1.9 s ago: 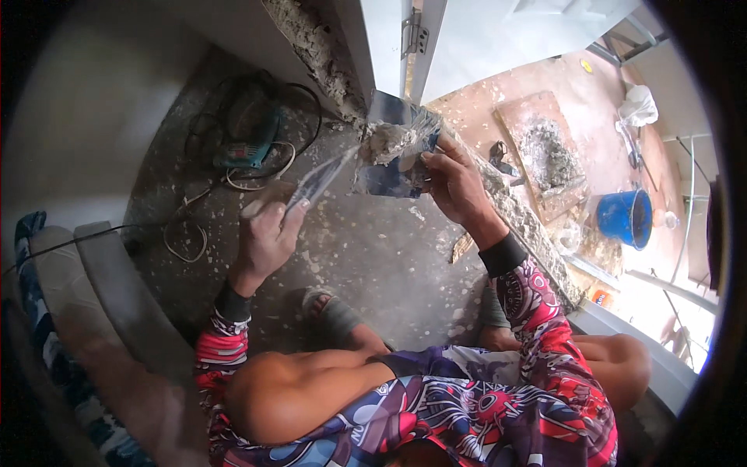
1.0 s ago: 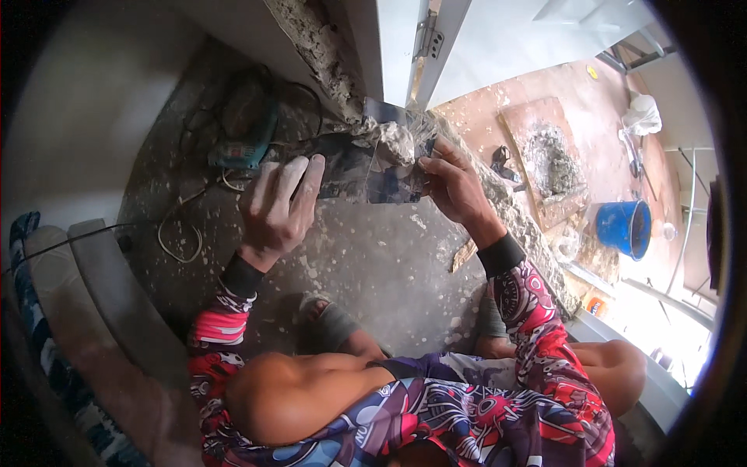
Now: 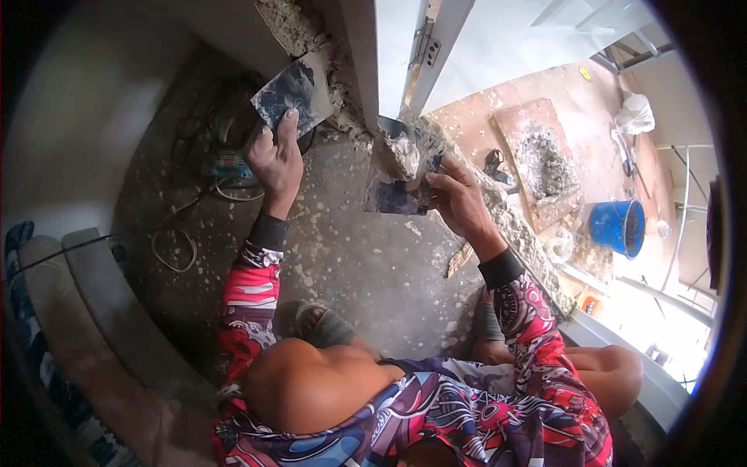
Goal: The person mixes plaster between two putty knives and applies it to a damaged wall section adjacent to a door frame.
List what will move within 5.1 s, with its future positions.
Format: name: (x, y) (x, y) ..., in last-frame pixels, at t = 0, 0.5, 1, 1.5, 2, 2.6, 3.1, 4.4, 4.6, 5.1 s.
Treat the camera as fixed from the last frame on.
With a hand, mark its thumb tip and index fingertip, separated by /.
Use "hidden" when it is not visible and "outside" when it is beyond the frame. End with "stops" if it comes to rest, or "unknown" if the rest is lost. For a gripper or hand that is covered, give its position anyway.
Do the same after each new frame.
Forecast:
rectangular steel putty knife: (294, 96) (312, 89) (297, 79) (290, 88) (338, 148) (386, 211) (362, 208) (371, 81) (374, 75) (358, 101)
rectangular steel putty knife: (404, 167) (403, 168) (407, 168) (407, 166) (419, 162) (409, 169) (436, 149) (636, 239) stops
left hand: (289, 119)/(288, 121) (312, 121)/(301, 147) (300, 107)/(295, 120) (294, 119)/(288, 131) (321, 186)/(319, 190) (358, 227)/(373, 210) (347, 219)/(353, 223) (390, 105)/(377, 86) (389, 104)/(382, 87) (376, 125)/(367, 112)
right hand: (429, 173)/(427, 167) (429, 175)/(423, 168) (432, 176)/(425, 167) (433, 174)/(426, 165) (450, 172)/(439, 148) (436, 176)/(422, 160) (459, 155)/(444, 140) (662, 261)/(642, 213) (660, 274)/(642, 220) (664, 274)/(643, 225)

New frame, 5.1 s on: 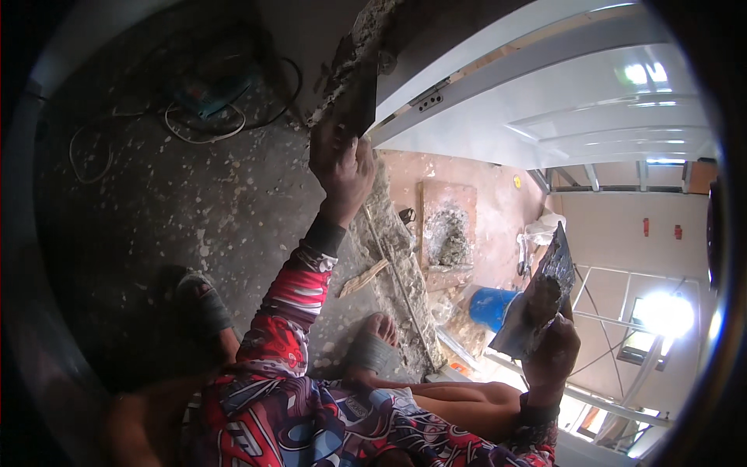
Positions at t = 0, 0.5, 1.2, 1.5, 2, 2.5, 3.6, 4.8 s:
rectangular steel putty knife: (357, 103) (374, 98) (367, 103) (418, 70) (328, 148) (338, 141) (397, 41) (450, 45)
rectangular steel putty knife: (538, 294) (542, 292) (543, 287) (544, 283) (542, 275) (535, 274) (494, 243) (504, 245)
left hand: (357, 129)/(361, 114) (374, 125)/(380, 108) (367, 125)/(364, 118) (408, 98)/(405, 83) (323, 175)/(320, 164) (334, 167)/(333, 158) (400, 86)/(405, 50) (423, 99)/(445, 66)
right hand: (562, 318)/(546, 283) (565, 312)/(555, 280) (566, 313)/(552, 280) (567, 311)/(554, 277) (547, 302)/(544, 279) (555, 296)/(548, 266) (524, 271)/(518, 238) (535, 275)/(529, 240)

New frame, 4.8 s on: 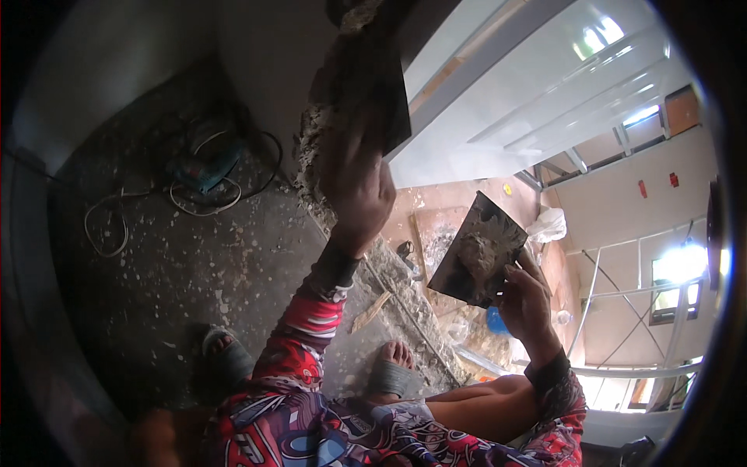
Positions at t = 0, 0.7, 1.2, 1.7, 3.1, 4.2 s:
rectangular steel putty knife: (379, 99) (452, 246) (461, 264) (390, 230) (401, 192) (403, 27)
rectangular steel putty knife: (477, 251) (483, 243) (471, 244) (437, 218) (431, 233) (439, 243)
left hand: (371, 150)/(377, 121) (410, 257)/(428, 243) (427, 267)/(449, 259) (389, 230)/(393, 225) (386, 206)/(393, 202) (388, 81)/(416, 30)
right hand: (512, 270)/(501, 241) (511, 254)/(501, 235) (491, 250)/(481, 231) (443, 238)/(436, 229) (456, 238)/(441, 227) (463, 248)/(448, 237)

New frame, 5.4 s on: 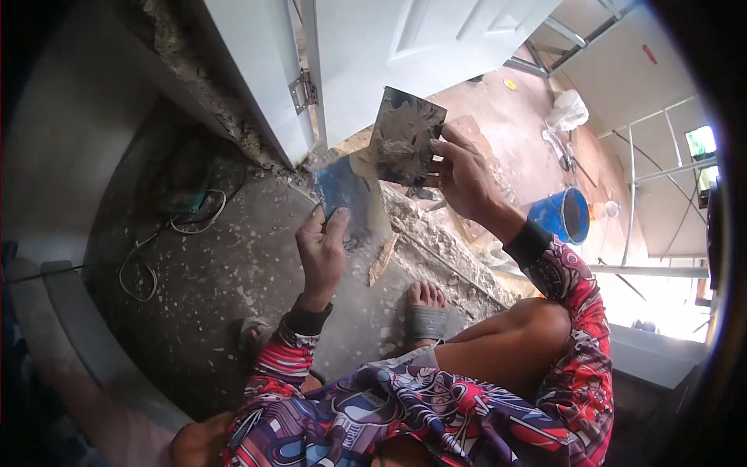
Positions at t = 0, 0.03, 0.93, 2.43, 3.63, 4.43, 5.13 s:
rectangular steel putty knife: (353, 198) (356, 201) (322, 157) (234, 75) (117, 3) (139, 35) (140, 39)
rectangular steel putty knife: (406, 137) (405, 137) (408, 182) (399, 184) stops
left hand: (340, 211)/(346, 211) (343, 211)/(350, 211) (306, 175)/(305, 161) (239, 117)/(228, 100) (103, 9)/(93, 27) (127, 28)/(121, 30) (130, 36)/(129, 30)
right hand: (436, 142)/(421, 131) (435, 143)/(420, 131) (432, 177)/(415, 168) (426, 178)/(411, 170) (427, 175)/(409, 164) stops

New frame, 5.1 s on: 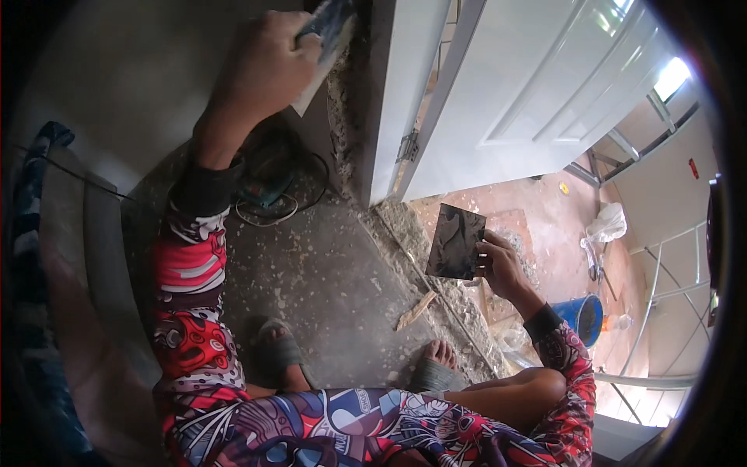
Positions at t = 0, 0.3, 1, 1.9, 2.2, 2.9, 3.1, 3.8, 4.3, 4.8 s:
rectangular steel putty knife: (326, 44) (330, 64) hidden (297, 166) (290, 132) (338, 81) (324, 81) (333, 83) (329, 95) (333, 91)
rectangular steel putty knife: (455, 243) (455, 242) (505, 259) (538, 303) (540, 224) (540, 196) (552, 202) (537, 186) (535, 188) (540, 192)
left hand: (323, 37)/(316, 30) (325, 59)/(313, 45) (275, 146)/(288, 135) (291, 182)/(303, 157) (290, 150)/(301, 121) (317, 108)/(331, 73) (309, 107)/(322, 69) (320, 111)/(333, 76) (315, 126)/(326, 86) (321, 111)/(329, 83)
right hand: (480, 245)/(468, 233) (479, 243)/(468, 231) (534, 263)/(522, 249) (557, 339)/(551, 309) (565, 247)/(555, 228) (573, 212)/(561, 195) (588, 227)/(570, 204) (577, 208)/(562, 187) (575, 213)/(562, 190) (580, 226)/(565, 200)

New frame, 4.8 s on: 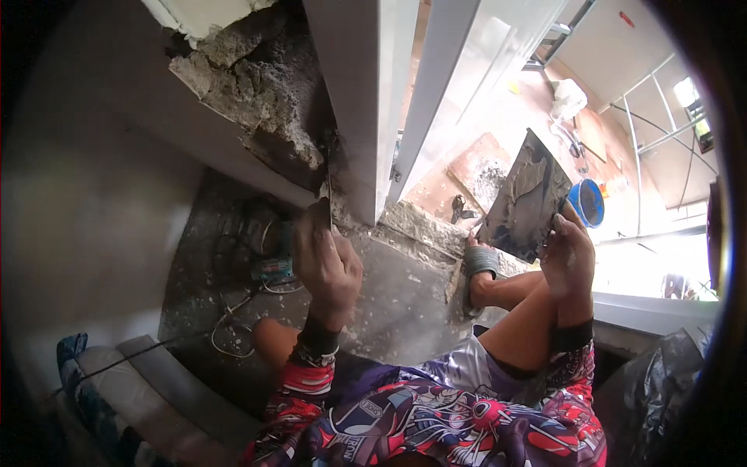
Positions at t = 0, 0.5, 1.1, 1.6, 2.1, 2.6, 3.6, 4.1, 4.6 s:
rectangular steel putty knife: (326, 204) (331, 217) (364, 261) (375, 241) (371, 225) (373, 218) (327, 258) (351, 264) (299, 260)
rectangular steel putty knife: (526, 197) (519, 199) (502, 205) (517, 207) (518, 208) (523, 207) (480, 229) (403, 244) (410, 248)
left hand: (327, 228)/(320, 202) (328, 257)/(319, 234) (366, 269)/(360, 260) (375, 247)/(375, 244) (374, 233)/(374, 230) (374, 228)/(376, 237) (330, 289)/(329, 288) (336, 303)/(339, 287) (277, 274)/(287, 265)
right hand: (565, 220)/(548, 196) (560, 217)/(545, 195) (538, 222)/(526, 202) (555, 226)/(548, 212) (557, 230)/(545, 208) (560, 232)/(547, 210) (513, 245)/(505, 232) (435, 262)/(426, 250) (441, 257)/(432, 239)

